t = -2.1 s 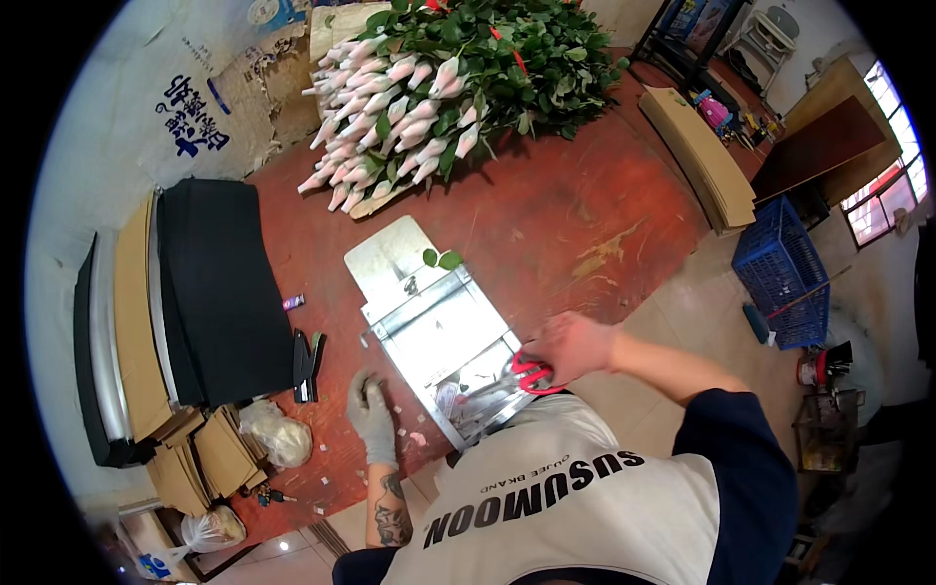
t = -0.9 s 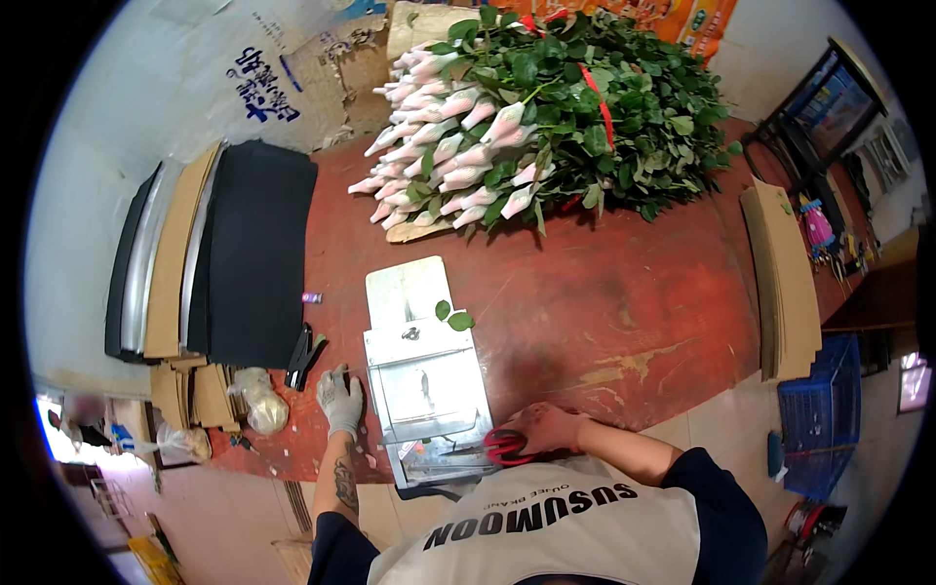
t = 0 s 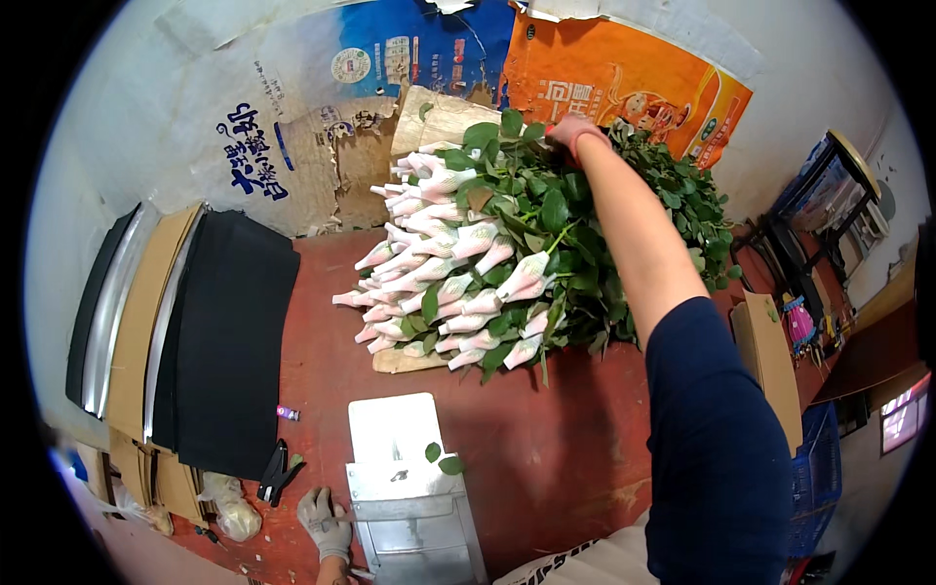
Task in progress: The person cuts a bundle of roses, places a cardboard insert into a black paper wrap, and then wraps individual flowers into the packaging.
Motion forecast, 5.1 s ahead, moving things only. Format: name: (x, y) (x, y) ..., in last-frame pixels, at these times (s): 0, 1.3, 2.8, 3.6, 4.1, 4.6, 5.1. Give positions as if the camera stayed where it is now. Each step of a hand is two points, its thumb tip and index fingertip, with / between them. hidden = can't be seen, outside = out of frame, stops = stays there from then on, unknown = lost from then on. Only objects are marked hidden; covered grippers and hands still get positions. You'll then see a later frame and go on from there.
bundle of pink roses: (534, 241) (585, 273) (578, 313) (575, 312) (589, 296) (597, 318) (600, 316)
white woven sack with blue print: (446, 123) (485, 165) (517, 209) (520, 215) (551, 210) (554, 257) (554, 257)
red tie strap: hidden (621, 279) (641, 308) (638, 292) (660, 293) (672, 315) (653, 307)
left hand: (339, 511)/(328, 494) (603, 232)/(602, 169) (535, 280)/(546, 254) (536, 285)/(547, 262) (645, 270)/(634, 229) (660, 334)/(638, 323) (656, 329)/(633, 337)
right hand: (541, 129)/(560, 130) (619, 320)/(610, 320) (636, 276)/(625, 259) (639, 276)/(636, 258) (655, 277)/(662, 254) (680, 314)/(688, 289) (659, 301)/(663, 277)

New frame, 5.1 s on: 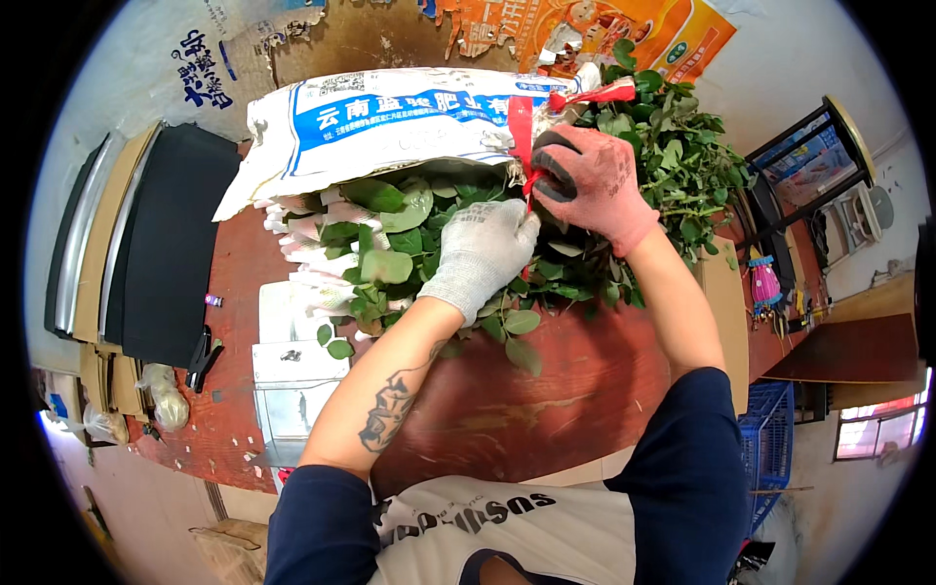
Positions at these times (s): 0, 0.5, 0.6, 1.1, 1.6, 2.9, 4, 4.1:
bundle of pink roses: (519, 219) (514, 217) (515, 216) (515, 221) (511, 218) (529, 231) (557, 236) (556, 236)
red tie strap: (528, 190) (528, 188) (517, 184) (521, 195) (519, 198) (512, 208) (522, 246) (524, 247)
left hand: (537, 219)/(515, 228) (535, 224)/(519, 233) (533, 229)/(517, 235) (535, 244)/(512, 253) (533, 256)/(510, 263) (521, 267)/(503, 270) (502, 198)/(477, 196) (498, 197)/(475, 195)
right hand: (541, 186)/(542, 158) (544, 184)/(542, 158) (543, 199)/(531, 174) (533, 180)/(531, 167) (537, 188)/(528, 160) (516, 196)/(521, 214) (522, 235)/(538, 216) (527, 235)/(544, 217)

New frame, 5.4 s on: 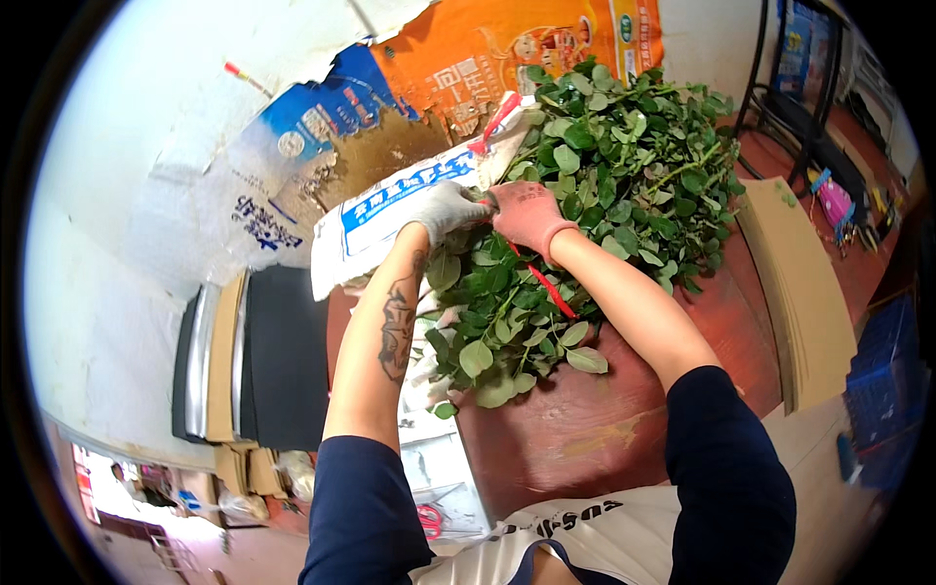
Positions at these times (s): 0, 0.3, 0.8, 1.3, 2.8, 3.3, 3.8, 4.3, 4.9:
white woven sack with blue print: (407, 202) (407, 202) (407, 202) (407, 202) (407, 202) (407, 202) (433, 183) (414, 108) (381, 165)
red tie strap: (534, 271) (538, 273) (534, 270) (530, 268) (507, 249) (505, 244) (497, 221) (507, 213) (664, 421)
left hand: (490, 212)/(475, 215) (479, 191)/(475, 199) (472, 189)/(473, 199) (474, 195)/(472, 202) (469, 233)/(467, 252) (473, 218)/(480, 227) (426, 218)/(429, 191) (348, 114)/(331, 117) (378, 320)/(357, 276)
right hand: (498, 212)/(498, 203) (502, 197)/(499, 188) (487, 198)/(486, 187) (490, 203)/(498, 197) (540, 226)/(539, 210) (499, 248)/(501, 202) (512, 265)/(511, 225) (544, 314)/(534, 277) (645, 423)/(643, 411)

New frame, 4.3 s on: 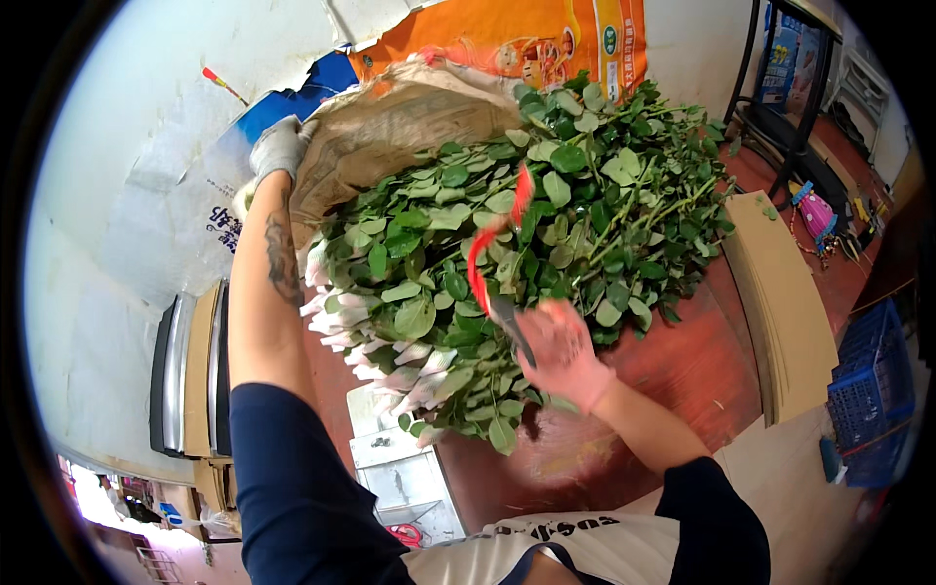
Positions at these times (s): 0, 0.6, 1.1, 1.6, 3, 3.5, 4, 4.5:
white woven sack with blue print: (388, 124) (354, 178) stops
red tie strap: (483, 249) (639, 448) (552, 513) stops
single rose with leafy stem: hidden (566, 431) (566, 431) (622, 435) (609, 407) stops
left hand: (318, 132)/(300, 133) (349, 358)/(326, 312) (345, 515)/(319, 489) (460, 538)/(459, 520) (431, 553)/(441, 544) (535, 527)/(521, 499) (556, 505)/(545, 481) (573, 502)/(560, 475)
right hand: (520, 355)/(509, 318) (620, 447)/(618, 436) (674, 429)/(677, 412) (612, 468)/(605, 448) (566, 477)/(573, 446) (718, 440)/(743, 410) (764, 395)/(779, 373) (738, 369)/(752, 339)

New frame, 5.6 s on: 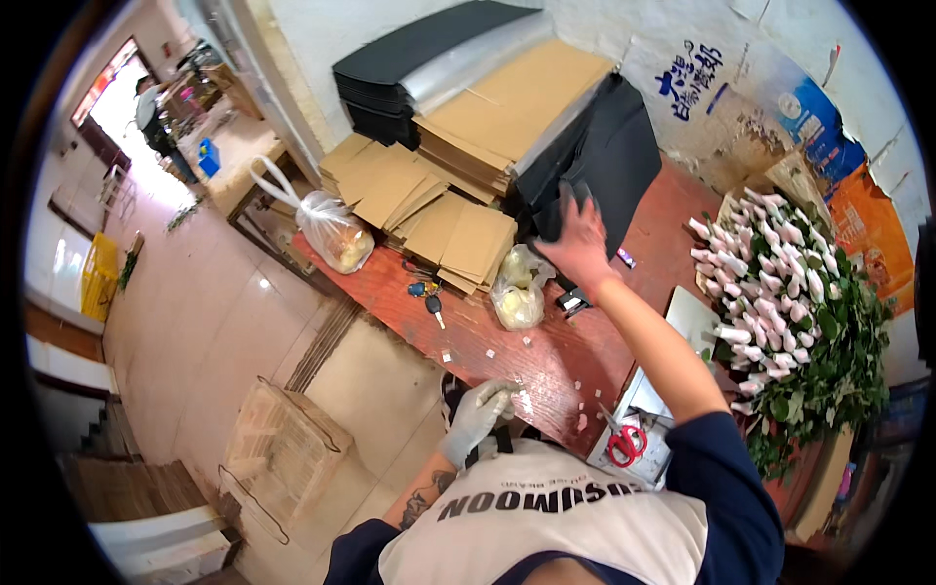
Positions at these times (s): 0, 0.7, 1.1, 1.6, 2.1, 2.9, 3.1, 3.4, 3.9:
black corrugated paper sheet: (427, 42) (427, 42) (410, 63) (592, 209) (726, 401) (662, 304) (660, 265) (636, 178) (708, 225)
left hand: (507, 395)/(515, 390) (435, 294)/(448, 294) (353, 239)/(379, 228) (537, 165)/(548, 151) (718, 395)/(716, 383) (639, 315)/(632, 267) (601, 354)/(591, 283) (484, 242)/(497, 202) (365, 103)/(388, 72)
right hand: (536, 243)/(567, 189) (429, 153)/(446, 117) (374, 124)/(373, 113) (608, 442)/(597, 412) (730, 514)/(751, 480) (698, 425)/(712, 392) (679, 407)/(689, 378) (645, 301)/(653, 270) (695, 305)/(706, 285)

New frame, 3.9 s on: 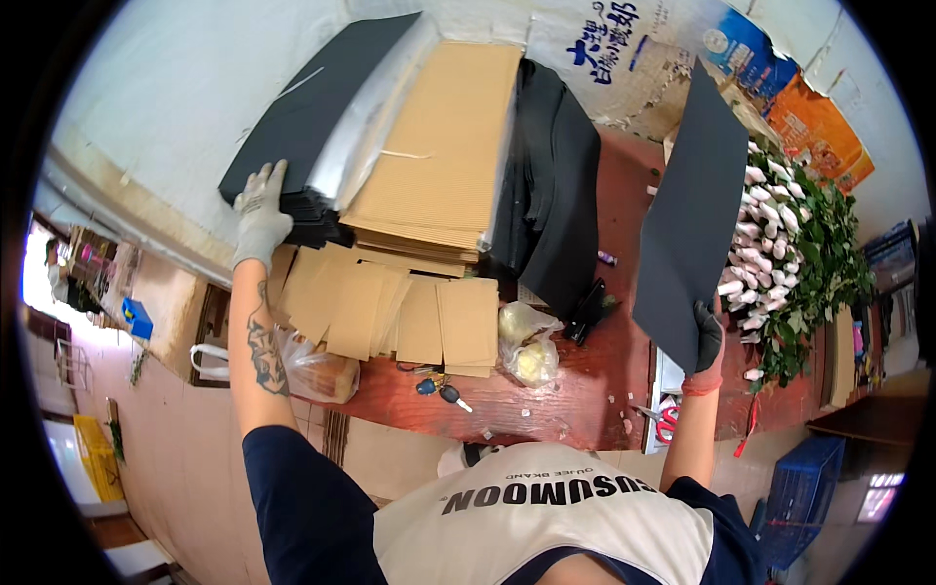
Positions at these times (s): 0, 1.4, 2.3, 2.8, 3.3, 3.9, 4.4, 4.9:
black corrugated paper sheet: (690, 219) (601, 174) (451, 144) stops
black corrugated paper sheet: (314, 105) (194, 135) (194, 181) (748, 363) (741, 386) (718, 378) (706, 392) (696, 387)
left hand: (272, 214)/(281, 164) (168, 254)/(151, 234) (221, 405)/(211, 371) (689, 444)/(691, 428) (691, 525)/(706, 505) (644, 418)/(648, 401) (659, 404)/(679, 388) (661, 369)/(669, 352)
right hand: (698, 303)/(700, 275) (641, 254)/(639, 225) (579, 198)/(563, 177) (831, 418)/(855, 391) (731, 406)/(710, 384) (692, 394)/(675, 381) (679, 393)/(663, 390) (812, 428)/(799, 423)

